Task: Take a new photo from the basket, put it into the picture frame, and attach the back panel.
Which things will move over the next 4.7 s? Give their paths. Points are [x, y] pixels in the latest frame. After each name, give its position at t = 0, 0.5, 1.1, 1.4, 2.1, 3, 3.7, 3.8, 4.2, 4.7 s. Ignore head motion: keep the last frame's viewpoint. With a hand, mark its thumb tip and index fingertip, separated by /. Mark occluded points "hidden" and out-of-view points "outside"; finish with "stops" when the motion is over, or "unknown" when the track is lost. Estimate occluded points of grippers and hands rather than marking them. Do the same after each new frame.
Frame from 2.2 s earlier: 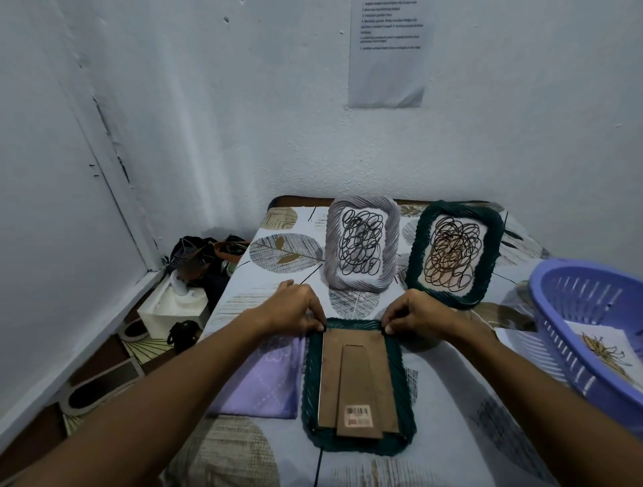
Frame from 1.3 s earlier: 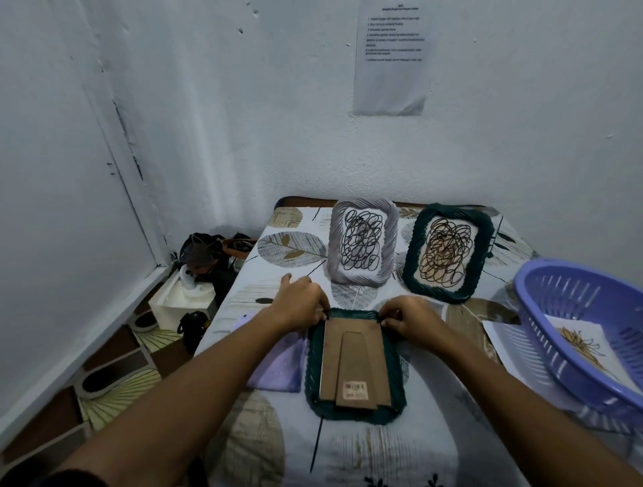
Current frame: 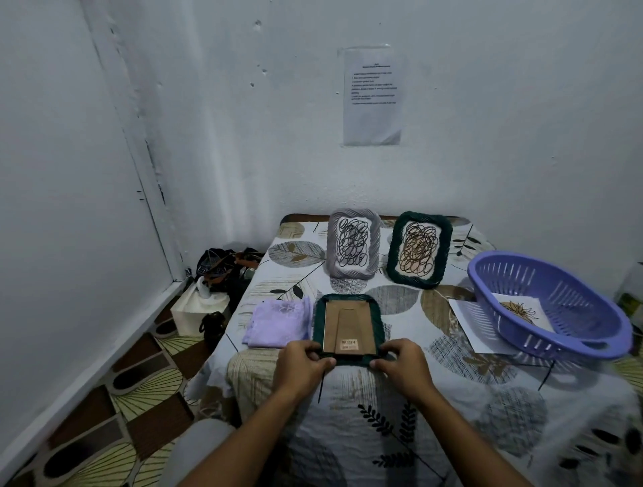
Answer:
dark green picture frame: [349, 328] [349, 328] [349, 328] [349, 328] [348, 331] [357, 312] [360, 301] [359, 308] [363, 321] [357, 321]
left hand: [337, 358]/[321, 341] [336, 358]/[321, 342] [335, 356]/[323, 339] [335, 355]/[327, 345] [335, 356]/[324, 344] [341, 298]/[342, 301] [329, 283]/[345, 286] [328, 291]/[345, 293] [321, 295]/[332, 305] [319, 279]/[330, 298]
right hand: [369, 362]/[378, 347] [369, 364]/[375, 348] [370, 361]/[374, 345] [370, 360]/[372, 346] [370, 356]/[372, 345] [378, 299]/[376, 295] [396, 283]/[397, 277] [395, 299]/[387, 296] [395, 321]/[384, 309] [386, 319]/[376, 310]

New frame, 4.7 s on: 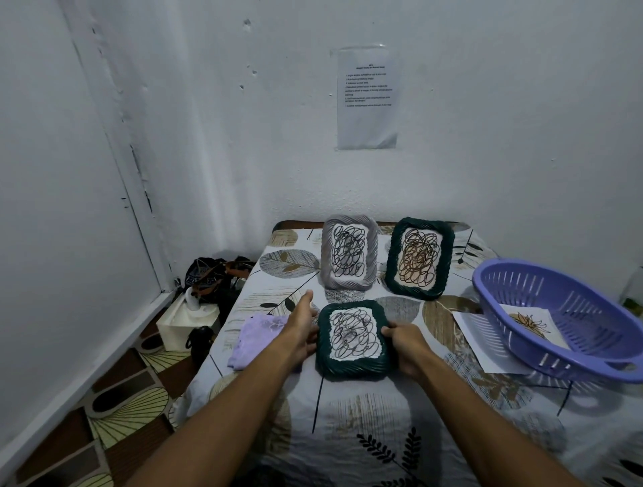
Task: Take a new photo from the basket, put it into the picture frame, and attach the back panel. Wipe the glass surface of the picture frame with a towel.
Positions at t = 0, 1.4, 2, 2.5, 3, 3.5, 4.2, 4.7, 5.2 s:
lavender towel: [260, 340] [269, 342] [267, 336] [385, 301] [357, 301] [350, 308] [362, 307] [366, 307] [346, 309]
left hand: [313, 292]/[325, 313] [269, 374]/[264, 334] [263, 373]/[263, 329] [325, 358]/[312, 314] [342, 370]/[327, 324] [341, 372]/[326, 318] [341, 374]/[326, 319] [341, 374]/[327, 319] [343, 375]/[319, 310]
right hand: [386, 335]/[375, 325] [276, 324]/[298, 321] [266, 313]/[281, 318] [395, 275]/[393, 279] [343, 315]/[358, 316] [341, 321]/[343, 307] [355, 316]/[356, 309] [365, 317]/[375, 324] [336, 323]/[334, 312]

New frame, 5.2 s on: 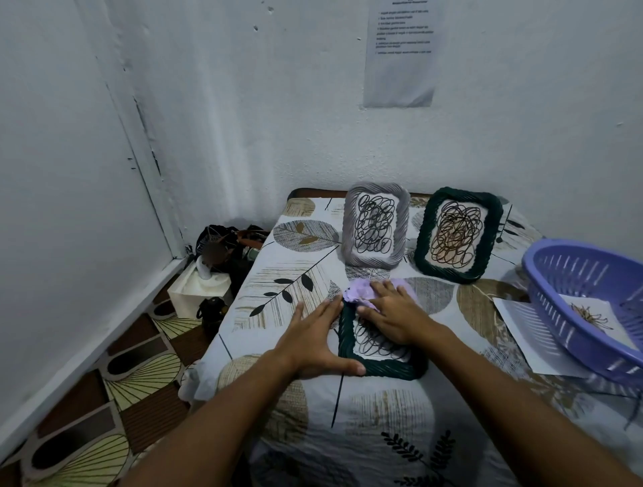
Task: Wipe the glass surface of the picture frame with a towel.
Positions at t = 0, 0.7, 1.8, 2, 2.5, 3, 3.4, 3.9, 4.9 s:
lavender towel: [374, 293] [375, 304] [373, 325] [374, 333] [375, 335] [407, 344] [405, 320] [404, 305] [387, 291]
left hand: [368, 367]/[340, 290] [369, 365]/[330, 279] [367, 372]/[328, 278] [367, 372]/[328, 279] [366, 373]/[330, 281] [365, 374]/[349, 296] [364, 373]/[351, 304] stops
right hand: [360, 306]/[356, 293] [360, 320]/[358, 312] [359, 347]/[354, 341] [365, 358]/[355, 350] [365, 358]/[350, 348] [410, 359]/[406, 357] [401, 330]/[410, 332] [395, 316]/[397, 320] [366, 298]/[372, 291]

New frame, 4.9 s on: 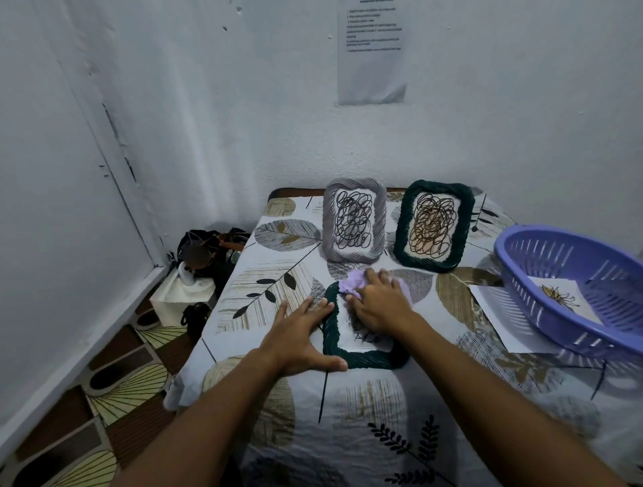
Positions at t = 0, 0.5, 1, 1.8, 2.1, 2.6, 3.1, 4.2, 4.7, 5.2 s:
lavender towel: [368, 284] [377, 283] [375, 296] [370, 290] [372, 305] [360, 316] [363, 310] [360, 312] [356, 327] [353, 286]
left hand: [348, 366]/[334, 299] [348, 364]/[332, 298] [348, 363]/[331, 297] [347, 363]/[331, 299] [347, 363]/[331, 298] [350, 364]/[322, 291] [350, 364]/[320, 285] [350, 363]/[316, 280] stops
right hand: [348, 293]/[354, 285] [368, 291]/[376, 291] [365, 308]/[365, 296] [354, 300]/[355, 294] [371, 319]/[368, 311] [347, 339]/[344, 320] [355, 328]/[355, 320] [337, 325]/[339, 313] [342, 340]/[341, 333] [340, 291]/[345, 285]

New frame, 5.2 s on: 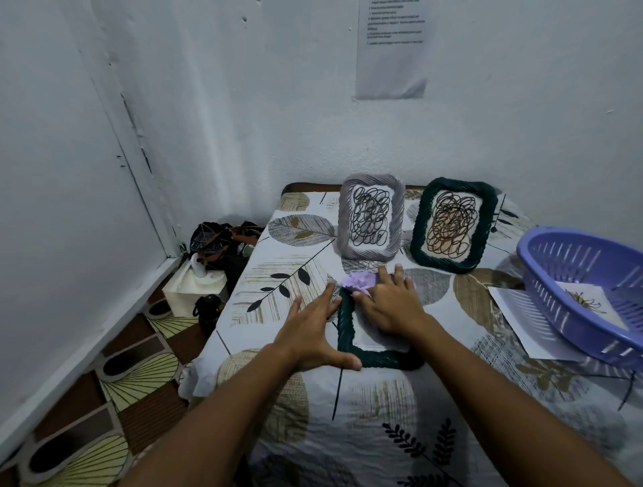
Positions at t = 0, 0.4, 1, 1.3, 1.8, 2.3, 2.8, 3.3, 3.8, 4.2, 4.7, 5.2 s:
lavender towel: [369, 284] [397, 281] [411, 332] [406, 309] [384, 286] [376, 315] [405, 330] [395, 283] [380, 283] [376, 287] [377, 282] [395, 295]
left hand: [364, 362]/[333, 276] [363, 362]/[348, 294] [365, 364]/[347, 294] [365, 364]/[348, 295] [362, 362]/[342, 290] [365, 364]/[330, 280] [365, 364]/[346, 291] stops
right hand: [356, 289]/[360, 283] [387, 289]/[397, 287] [397, 342]/[399, 333] [397, 317]/[405, 316] [360, 291]/[360, 286] [354, 332]/[356, 320] [402, 341]/[411, 345] [377, 292]/[384, 290] [364, 293]/[367, 283] [355, 300]/[354, 284] [365, 290]/[365, 279] [366, 309]/[376, 299]

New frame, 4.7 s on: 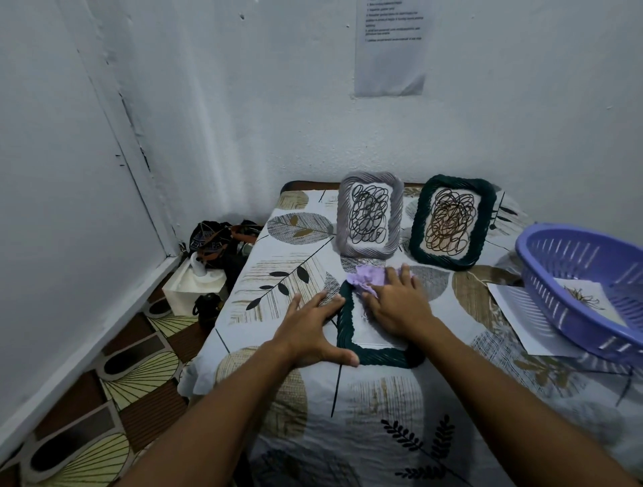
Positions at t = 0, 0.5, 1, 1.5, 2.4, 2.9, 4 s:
lavender towel: [376, 279] [394, 292] [396, 303] [390, 303] [389, 322] [399, 347] [419, 326]
right hand: [364, 287]/[364, 277] [365, 306]/[375, 297] [357, 298]/[358, 285] [357, 292]/[356, 282] [363, 322]/[350, 310] [369, 336]/[354, 339] [398, 318]/[394, 309]

